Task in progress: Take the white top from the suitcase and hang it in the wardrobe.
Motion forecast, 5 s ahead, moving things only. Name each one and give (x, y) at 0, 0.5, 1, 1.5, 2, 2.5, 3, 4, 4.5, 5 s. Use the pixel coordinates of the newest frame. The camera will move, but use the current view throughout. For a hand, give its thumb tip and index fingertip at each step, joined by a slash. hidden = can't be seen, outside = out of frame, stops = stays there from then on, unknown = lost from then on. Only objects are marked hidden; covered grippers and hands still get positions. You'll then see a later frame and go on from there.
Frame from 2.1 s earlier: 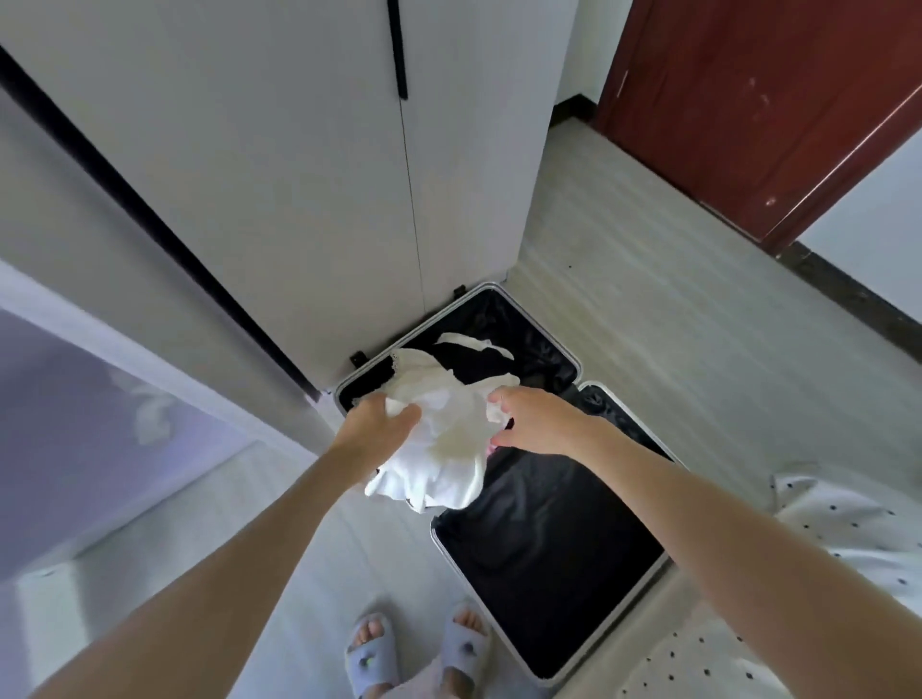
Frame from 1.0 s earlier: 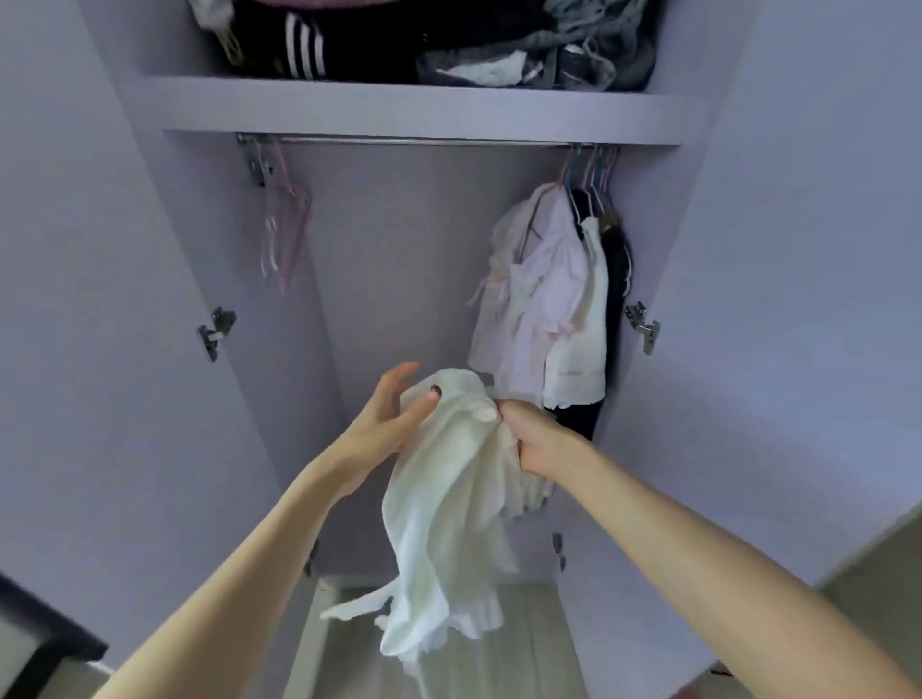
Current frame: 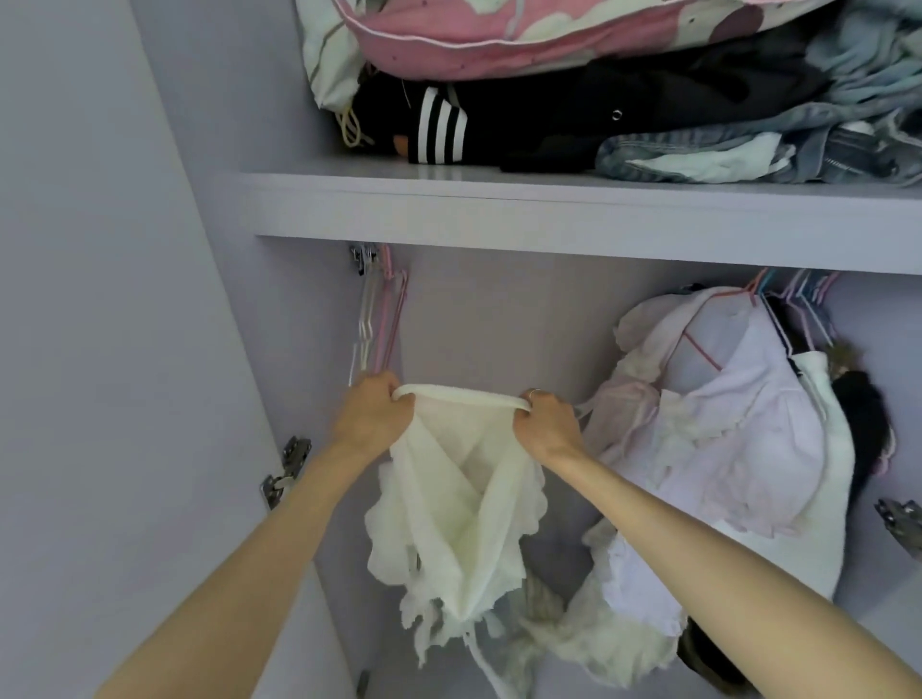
white ruffled top: (455, 504) (421, 489) (449, 477) (433, 503) (414, 498) (373, 502) (327, 510) (371, 526) (403, 569) (388, 566)
bright pink plastic hanger: (392, 317) (392, 317) (392, 317) (392, 317) (392, 317) (392, 317) (390, 333) (498, 397) (524, 473) (518, 494)
left hand: (401, 389)/(396, 402) (416, 407)/(427, 396) (390, 385)/(398, 379) (384, 398)/(383, 403) (330, 410)/(332, 413) (299, 380)/(310, 375) (301, 378)/(316, 375) (359, 418)/(371, 414) (363, 453)/(374, 456) (370, 449)/(381, 459)
right hand: (528, 411)/(516, 412) (499, 404)/(493, 402) (462, 373)/(467, 391) (474, 449)/(477, 434) (491, 428)/(497, 439) (433, 425)/(426, 421) (374, 360)/(374, 366) (497, 374)/(498, 394) (563, 437)/(545, 453) (570, 436)/(559, 472)

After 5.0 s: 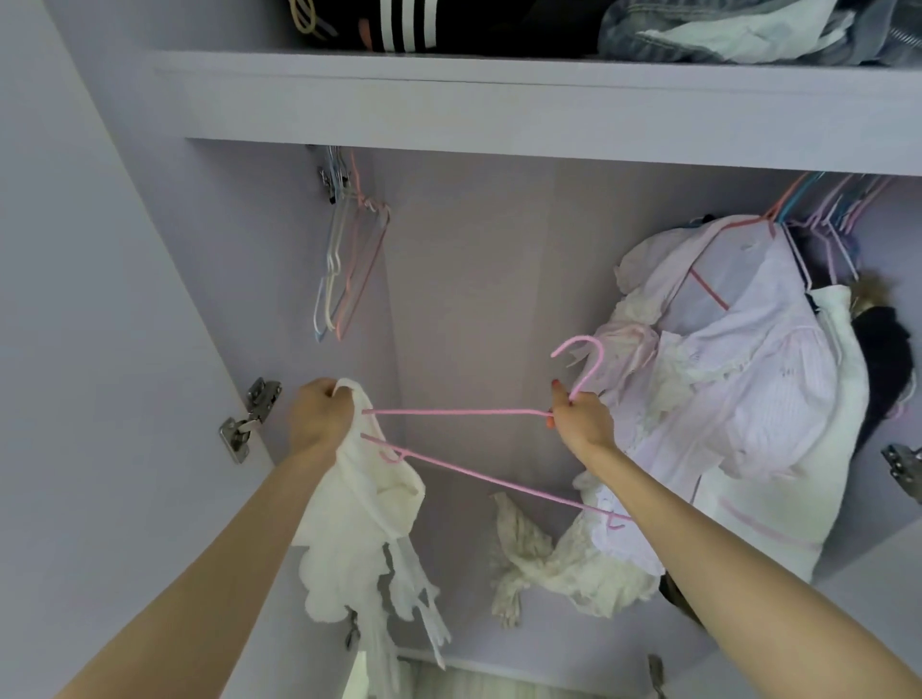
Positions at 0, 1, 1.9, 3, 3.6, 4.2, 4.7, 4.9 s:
white ruffled top: (360, 512) (404, 511) (413, 466) (472, 456) (514, 411) (563, 446) (702, 398) (714, 368)
bright pink plastic hanger: (504, 440) (462, 387) (422, 365) (460, 371) (480, 323) (539, 335) (748, 241) (783, 219)
left hand: (340, 391)/(352, 402) (433, 364)/(435, 365) (393, 336)/(397, 354) (461, 343)/(449, 354) (426, 337)/(418, 342) (491, 362)/(470, 332) (566, 252)/(585, 240) (604, 206)/(644, 142)
right hand: (558, 379)/(546, 416) (507, 399)/(509, 436) (563, 436)/(551, 425) (572, 369)/(564, 353) (590, 329)/(627, 362) (633, 356)/(668, 398) (771, 337)/(789, 352) (788, 304)/(772, 322)

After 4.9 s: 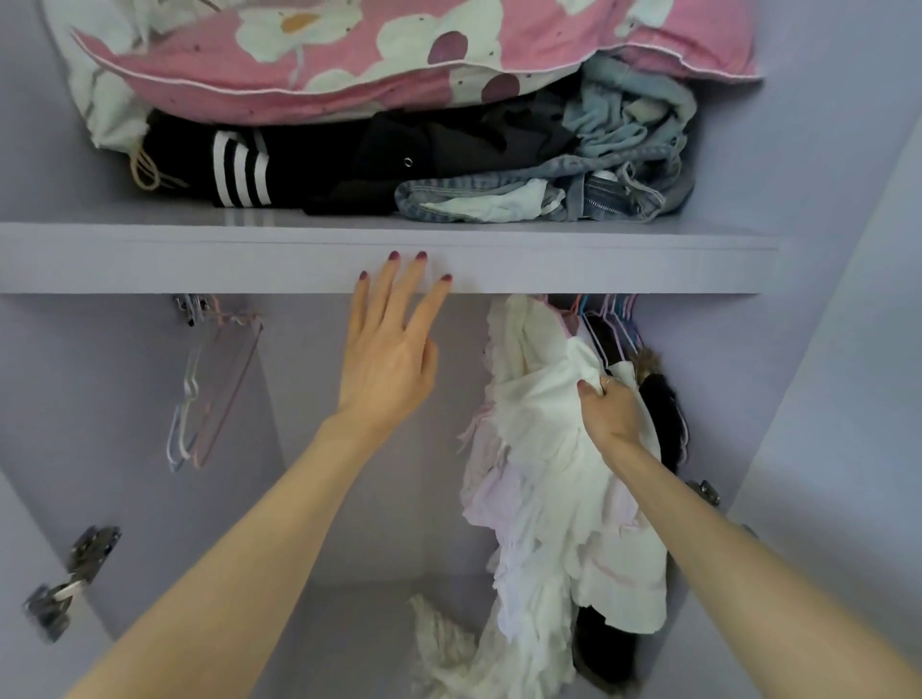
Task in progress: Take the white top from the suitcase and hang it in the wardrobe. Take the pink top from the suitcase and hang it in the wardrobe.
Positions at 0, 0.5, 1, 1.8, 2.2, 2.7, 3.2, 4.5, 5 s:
white ruffled top: (547, 440) (539, 432) (557, 441) (559, 516) stops
bright pink plastic hanger: (562, 320) (561, 319) (584, 333) (561, 312) stops
left hand: (412, 328)/(435, 279) (434, 320)/(438, 259) (420, 334)/(437, 261) (544, 698)/(553, 661) outside outside outside outside outside
right hand: (583, 382)/(577, 397) (576, 363)/(584, 367) (601, 392)/(604, 406) outside outside outside outside outside outside

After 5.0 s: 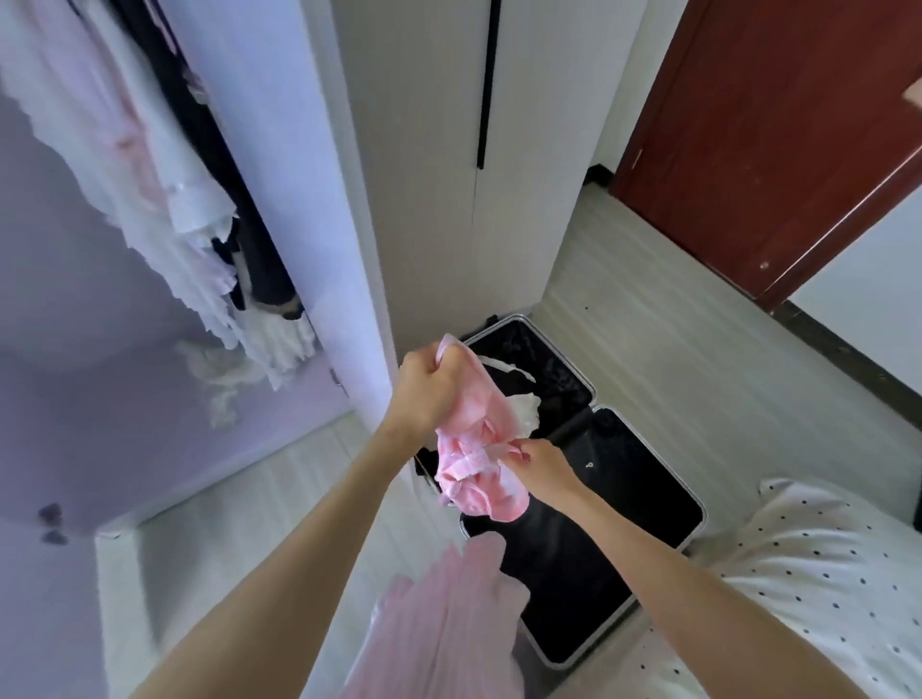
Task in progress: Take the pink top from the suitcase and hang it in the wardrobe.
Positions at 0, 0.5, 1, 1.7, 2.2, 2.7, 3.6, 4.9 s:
pink checked top: (478, 440) (169, 670) outside outside outside outside outside outside
left hand: (447, 348)/(445, 374) (47, 546)/(69, 551) outside outside outside outside outside outside
right hand: (506, 453)/(504, 473) (200, 513)/(213, 521) outside outside outside outside outside outside

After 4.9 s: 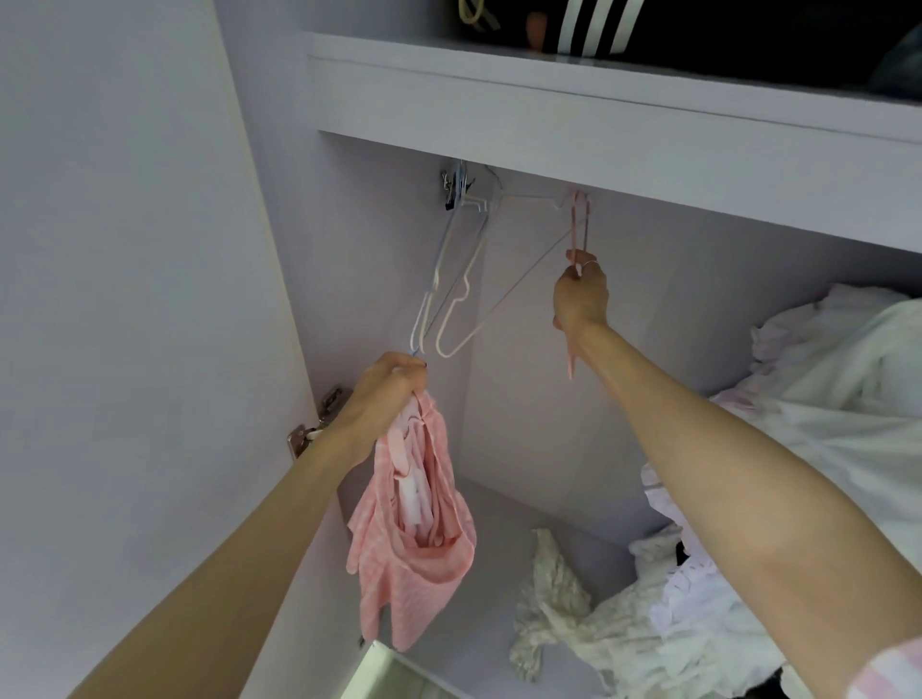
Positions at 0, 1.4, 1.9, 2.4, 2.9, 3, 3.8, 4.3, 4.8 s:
pink checked top: (412, 519) (398, 510) (427, 534) (438, 595) (429, 561) (437, 553) (480, 552) (459, 526) (478, 540)
thin peach-pink hanger: (578, 267) (587, 306) (580, 390) (584, 510) (560, 553) (548, 545) (556, 476) (535, 435) (500, 440)
left hand: (426, 378)/(429, 369) (422, 317)/(392, 324) (437, 450)/(445, 426) (440, 470)/(442, 476) (424, 453)/(404, 463) (453, 452)/(440, 463) (519, 454)/(521, 451) (519, 401)/(477, 425) (481, 414)/(469, 441)
right hand: (577, 277)/(565, 255) (598, 324)/(590, 295) (588, 380)/(584, 426) (590, 463)/(584, 496) (587, 524)/(598, 545) (573, 516)/(579, 541) (602, 428)/(605, 462) (511, 519)/(499, 484) (593, 530)/(596, 528)

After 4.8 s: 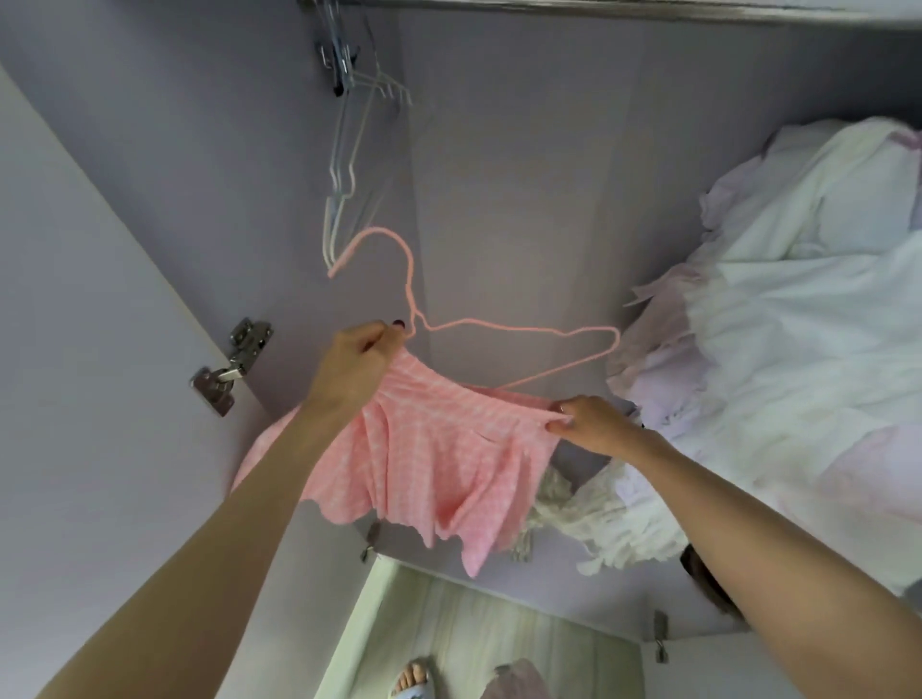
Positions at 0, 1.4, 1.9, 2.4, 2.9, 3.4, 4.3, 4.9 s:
pink checked top: (425, 450) (498, 403) (454, 412) (498, 429) (517, 402) (669, 444) (794, 355) (819, 378)
thin peach-pink hanger: (432, 349) (489, 323) (482, 335) (501, 323) (551, 292) (690, 269) outside outside
left hand: (402, 323)/(391, 353) (452, 309)/(440, 345) (450, 313)/(428, 346) (471, 306)/(447, 334) (477, 294)/(471, 311) (522, 278)/(551, 255) (688, 111)/outside (706, 284)/(739, 165)
right hand: (545, 422)/(550, 419) (670, 356)/(677, 337) (591, 362)/(592, 363) (579, 329)/(603, 347) (662, 335)/(688, 354) (775, 358)/(776, 393) outside outside

